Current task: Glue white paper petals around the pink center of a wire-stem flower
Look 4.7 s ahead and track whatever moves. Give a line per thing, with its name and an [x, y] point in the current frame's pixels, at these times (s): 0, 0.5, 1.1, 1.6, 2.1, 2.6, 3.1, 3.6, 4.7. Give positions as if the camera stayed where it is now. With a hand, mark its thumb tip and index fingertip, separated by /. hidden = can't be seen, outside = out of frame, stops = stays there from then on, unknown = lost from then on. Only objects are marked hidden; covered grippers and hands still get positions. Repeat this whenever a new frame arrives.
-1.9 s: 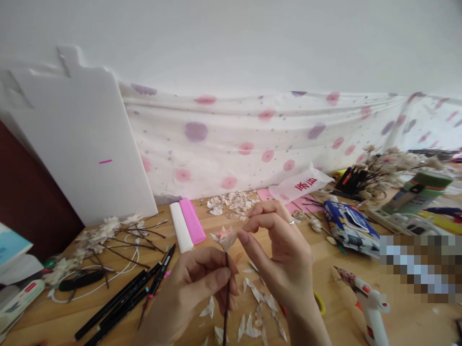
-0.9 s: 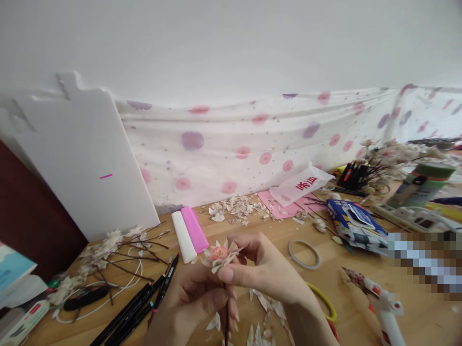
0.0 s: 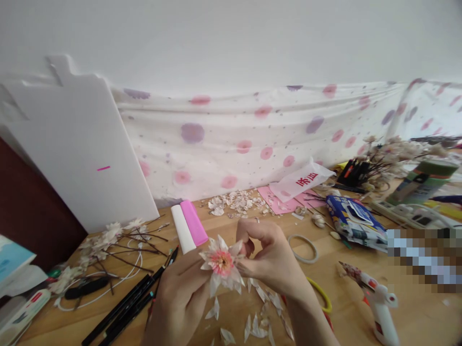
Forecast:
white and pink flower on a wire stem: [222, 264] [213, 252] [219, 250] [214, 249] [211, 246] [215, 243] [208, 243] [199, 233] [222, 248]
left hand: [212, 265]/[232, 295] [199, 254]/[219, 271] [200, 253]/[218, 245] [195, 252]/[211, 249] [194, 249]/[209, 249] [194, 249]/[206, 247] [185, 248]/[198, 248] [179, 241]/[191, 242] [198, 251]/[213, 246]
right hand: [219, 262]/[248, 263] [235, 254]/[233, 252] [233, 231]/[231, 248] [230, 234]/[232, 250] [230, 236]/[229, 250] [232, 235]/[232, 250] [262, 213]/[262, 225] [321, 186]/[324, 224] [233, 231]/[225, 256]

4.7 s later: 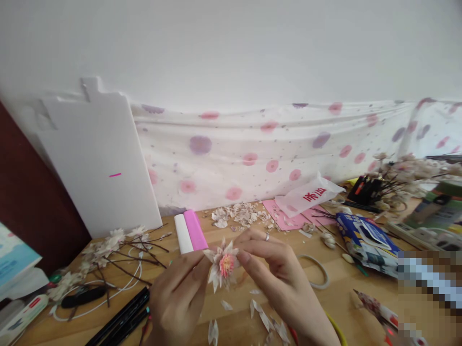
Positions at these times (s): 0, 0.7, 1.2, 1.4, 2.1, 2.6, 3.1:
right hand: [237, 247]/[227, 273] [238, 248]/[230, 271] [240, 249]/[235, 275] [239, 248]/[235, 273] [250, 233]/[239, 253] [238, 239]/[231, 257] [235, 238]/[233, 260]

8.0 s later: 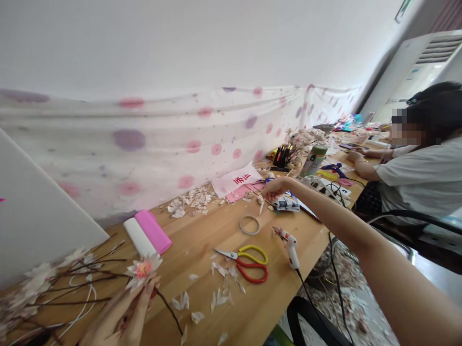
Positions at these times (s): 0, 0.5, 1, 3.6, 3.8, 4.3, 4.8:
white and pink flower on a wire stem: [144, 271] [147, 269] [167, 261] [266, 240] [252, 237] [209, 244] [174, 248]
white hot glue gun with red pattern: [288, 240] [288, 240] [288, 240] [281, 228] [280, 231] [265, 237] [263, 261]
translucent glue stick: hidden [254, 225] [246, 227] [326, 252] [317, 265] [311, 275] [308, 285]
left hand: [148, 285]/[148, 280] [152, 282]/[154, 277] [172, 274]/[170, 271] [287, 241]/[276, 237] [284, 246]/[270, 246] [225, 254]/[229, 261] [181, 256]/[189, 270]

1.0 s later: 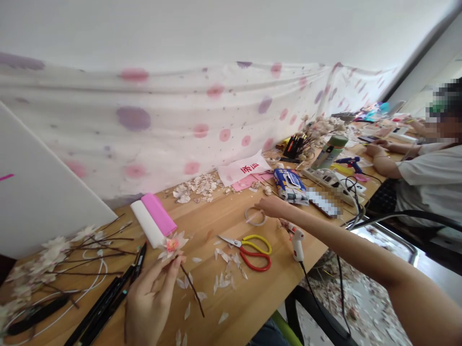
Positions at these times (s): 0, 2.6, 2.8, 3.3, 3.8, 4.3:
white and pink flower on a wire stem: [173, 246] [272, 232] [259, 228] [216, 234] [180, 236] [163, 225]
white hot glue gun with red pattern: [295, 234] [289, 221] [289, 225] [274, 230] [273, 255] [260, 255]
translucent glue stick: [252, 217] [339, 250] [327, 262] [324, 274] [325, 287] [305, 280]
left hand: [178, 259]/[176, 256] [295, 234]/[283, 230] [292, 240]/[277, 239] [233, 245]/[236, 252] [188, 245]/[195, 258] [162, 239]/[171, 246]
right hand: [249, 206]/[248, 198] [314, 234]/[317, 240] [288, 234]/[290, 224] [258, 233]/[253, 247] [261, 263]/[255, 279] [245, 257]/[243, 277]

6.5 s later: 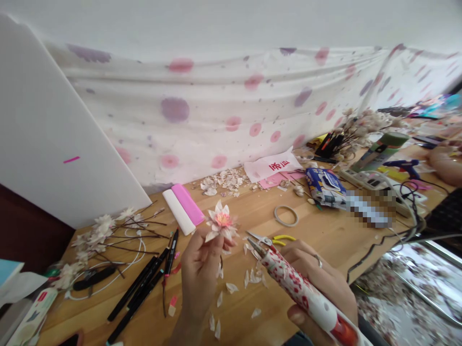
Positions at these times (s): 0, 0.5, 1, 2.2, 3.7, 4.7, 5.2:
white and pink flower on a wire stem: [222, 222] [213, 235] [214, 231] [233, 223] [224, 236] [223, 234] [229, 220]
white hot glue gun with red pattern: [307, 296] [312, 294] [308, 292] [300, 287] [319, 306] [324, 311] [296, 279]
left hand: [222, 232]/[224, 241] [211, 229]/[211, 247] [208, 231]/[210, 251] [240, 245]/[240, 244] [217, 242]/[225, 262] [234, 241]/[235, 245] [239, 243]/[237, 239]
right hand: [292, 313]/[283, 290] [300, 311]/[288, 285] [305, 334]/[288, 289] [282, 307]/[287, 280] [311, 338]/[295, 298] [316, 344]/[296, 297] [268, 280]/[284, 275]

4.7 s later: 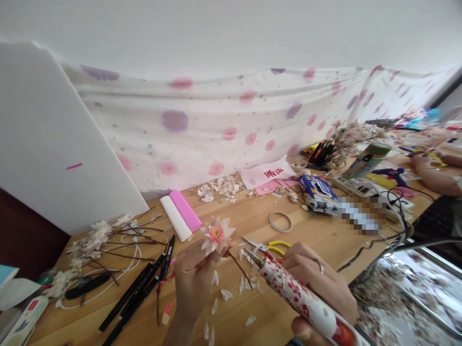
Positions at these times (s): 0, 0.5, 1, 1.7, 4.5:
white and pink flower on a wire stem: [217, 235] [222, 223] [227, 226] [227, 228] [167, 267]
white hot glue gun with red pattern: [303, 302] [282, 276] [282, 277] [285, 279] [272, 249]
translucent glue stick: hidden [346, 333] [347, 335] [350, 339] [294, 264]
left hand: [226, 242]/[227, 247] [231, 243]/[230, 240] [235, 249]/[235, 247] [235, 250]/[235, 248] [181, 277]/[174, 279]
right hand: [294, 330]/[281, 292] [257, 278]/[271, 273] [256, 272]/[275, 275] [257, 273]/[278, 278] [258, 285]/[247, 297]

